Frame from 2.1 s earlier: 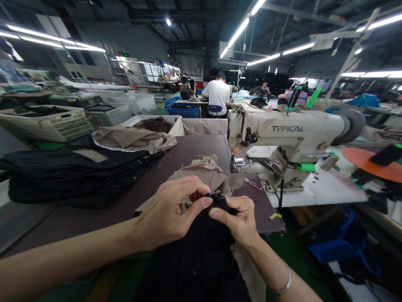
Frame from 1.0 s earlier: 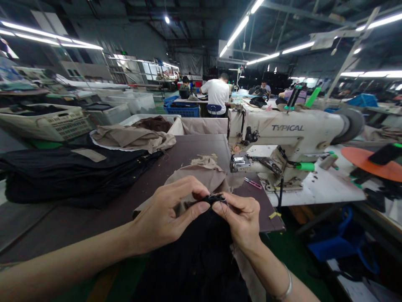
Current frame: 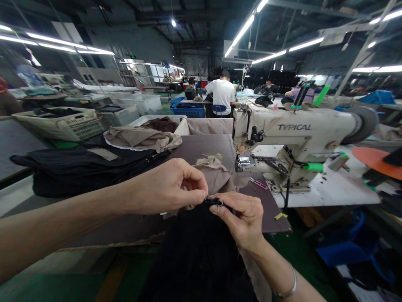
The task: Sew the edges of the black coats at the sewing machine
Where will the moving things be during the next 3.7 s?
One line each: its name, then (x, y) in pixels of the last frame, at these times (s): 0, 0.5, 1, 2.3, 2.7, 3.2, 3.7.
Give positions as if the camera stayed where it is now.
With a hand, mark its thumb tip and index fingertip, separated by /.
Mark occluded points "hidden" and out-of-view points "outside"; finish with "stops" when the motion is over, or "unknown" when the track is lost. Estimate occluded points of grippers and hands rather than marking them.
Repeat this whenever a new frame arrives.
black coat with beige lining: (200, 246) (200, 242) (196, 244) (194, 197) (184, 184) (195, 155) (194, 152)
left hand: (205, 198)/(202, 206) (209, 201)/(209, 200) (206, 204)/(207, 203) unknown
right hand: (214, 209)/(207, 203) (216, 203)/(212, 203) (213, 207)/(214, 210) (229, 177)/(226, 179) (232, 173)/(229, 173) (237, 166)/(235, 166) (237, 164)/(234, 166)

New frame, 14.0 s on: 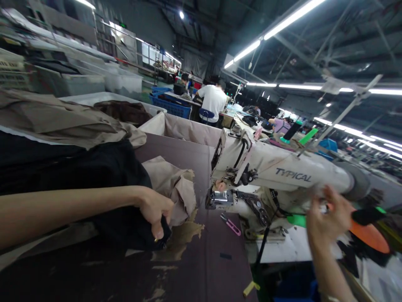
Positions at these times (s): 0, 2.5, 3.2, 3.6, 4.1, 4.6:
black coat with beige lining: (110, 185) hidden (198, 143) hidden hidden hidden
black coat with beige lining: (28, 153) (28, 153) (28, 153) outside outside outside
right hand: (296, 201)/(299, 189) (158, 274)/(147, 272) (157, 274)/(148, 274) (158, 276)/(149, 275) (158, 273)/(151, 267) outside

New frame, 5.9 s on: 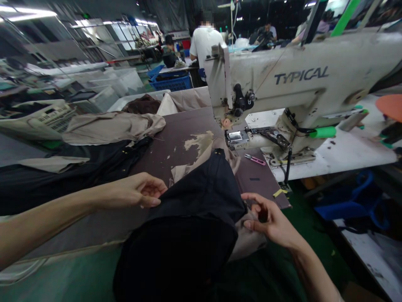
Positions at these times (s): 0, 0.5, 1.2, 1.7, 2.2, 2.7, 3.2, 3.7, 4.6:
black coat with beige lining: (188, 220) (204, 221) (203, 210) (204, 211) (200, 210) (197, 207) (196, 210) stops
left hand: (165, 203)/(165, 204) (193, 249)/(185, 257) (207, 192)/(209, 187) (204, 179)/(202, 177) (172, 176)/(165, 177) (203, 168)/(202, 172) (182, 178)/(188, 177) (183, 177)/(188, 179) (182, 187)/(188, 184)
right hand: (247, 223)/(242, 198) (216, 190)/(218, 173) (217, 196)/(221, 185) (220, 212)/(225, 201) (216, 204)/(217, 194) (217, 200)/(222, 200) (216, 184)/(217, 167) (215, 185)/(213, 181) (218, 194)/(217, 173)

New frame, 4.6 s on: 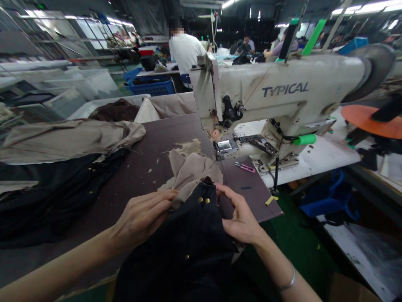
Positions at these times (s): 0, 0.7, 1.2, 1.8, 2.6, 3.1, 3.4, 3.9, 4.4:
black coat with beige lining: (187, 243) (186, 245) (185, 251) (185, 252) (176, 258) (174, 257) (170, 259) (171, 262) (181, 276)
left hand: (168, 211)/(177, 207) (165, 212)/(179, 202) (196, 230)/(199, 208) (201, 222)/(200, 218) unknown
right hand: (212, 216)/(210, 192) (216, 208)/(213, 208) (216, 216)/(216, 202) (211, 222)/(210, 212) (206, 194)/(206, 195) (203, 191)/(202, 189) (198, 188)/(199, 190) (200, 192)/(204, 182) (214, 205)/(216, 200)

